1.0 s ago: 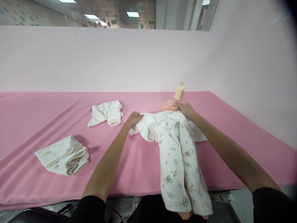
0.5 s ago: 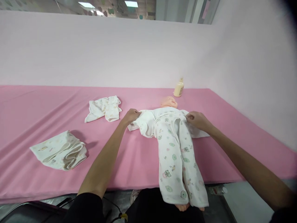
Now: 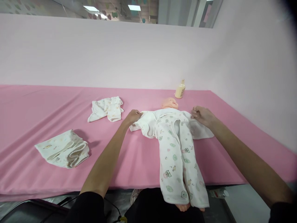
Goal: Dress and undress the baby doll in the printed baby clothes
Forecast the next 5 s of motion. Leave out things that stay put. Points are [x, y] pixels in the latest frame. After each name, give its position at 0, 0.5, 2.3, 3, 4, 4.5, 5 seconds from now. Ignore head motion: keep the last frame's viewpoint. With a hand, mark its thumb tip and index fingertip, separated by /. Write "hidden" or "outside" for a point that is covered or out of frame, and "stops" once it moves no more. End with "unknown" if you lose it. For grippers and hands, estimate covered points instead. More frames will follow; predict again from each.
baby doll: [172, 116] [172, 122] [175, 122] [176, 119] [179, 119] [176, 119] [173, 117]
white baby shirt: [148, 124] [148, 123] hidden [147, 126] [148, 126] [146, 126] [197, 128]
right hand: [192, 111]/[196, 111] [162, 112]/[159, 110] [156, 118]/[155, 113] [149, 119]/[147, 116] [147, 112]/[149, 108] [143, 115]/[144, 107] [215, 125]/[219, 130]

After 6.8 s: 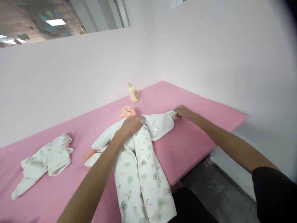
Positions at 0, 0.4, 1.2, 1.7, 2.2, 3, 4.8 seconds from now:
white baby shirt: [160, 125] [160, 126] [162, 127] [163, 130] [164, 128] [164, 131] [164, 131]
left hand: [142, 122]/[141, 124] [141, 123]/[141, 122] [151, 123]/[153, 121] [154, 123]/[154, 120] [158, 119]/[156, 118] [160, 120]/[156, 115] [112, 134]/[125, 137]
right hand: [174, 111]/[176, 114] [176, 108]/[179, 109] [167, 116]/[170, 118] [169, 117]/[173, 120] [172, 116]/[176, 118] [170, 115]/[175, 119] [134, 124]/[133, 132]

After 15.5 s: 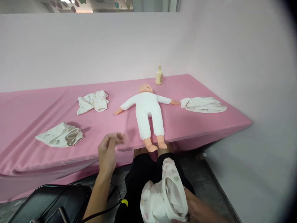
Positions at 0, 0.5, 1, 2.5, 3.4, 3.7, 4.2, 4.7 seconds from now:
green-patterned baby pants: [165, 195] [156, 189] [163, 191] [183, 173] [197, 179] [198, 195] [213, 145] [204, 126]
left hand: [117, 133]/[120, 134] [145, 174]/[141, 183] [151, 210]/[151, 208] [185, 195]/[195, 186] [194, 192]/[185, 169] [203, 189]/[194, 178] [174, 157]/[171, 144] [176, 173]/[177, 166]
right hand: outside/[162, 209] outside/[158, 177] [182, 187]/[173, 162] [183, 204]/[191, 192] [217, 129]/[219, 132] [222, 174]/[207, 149] [219, 131]/[212, 128] [218, 121]/[223, 115]

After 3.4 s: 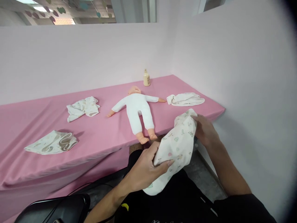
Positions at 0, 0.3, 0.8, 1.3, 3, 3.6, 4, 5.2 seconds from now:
green-patterned baby pants: [174, 151] [175, 160] [185, 125] [186, 117] [181, 115] [181, 115] [181, 115] hidden
pastel-printed baby shirt: [83, 108] [83, 108] [83, 108] [83, 108] [83, 108] [85, 107] [64, 74] [148, 102]
left hand: [173, 160]/[168, 148] [178, 156]/[173, 151] [158, 140]/[156, 131] [163, 155]/[164, 150] [83, 105]/[78, 106] [79, 105]/[75, 105] [26, 39]/[28, 47] [127, 162]/[87, 74]
right hand: [191, 115]/[193, 117] [192, 144]/[184, 130] [192, 116]/[188, 115] [198, 112]/[201, 106] [170, 94]/[174, 91] unknown

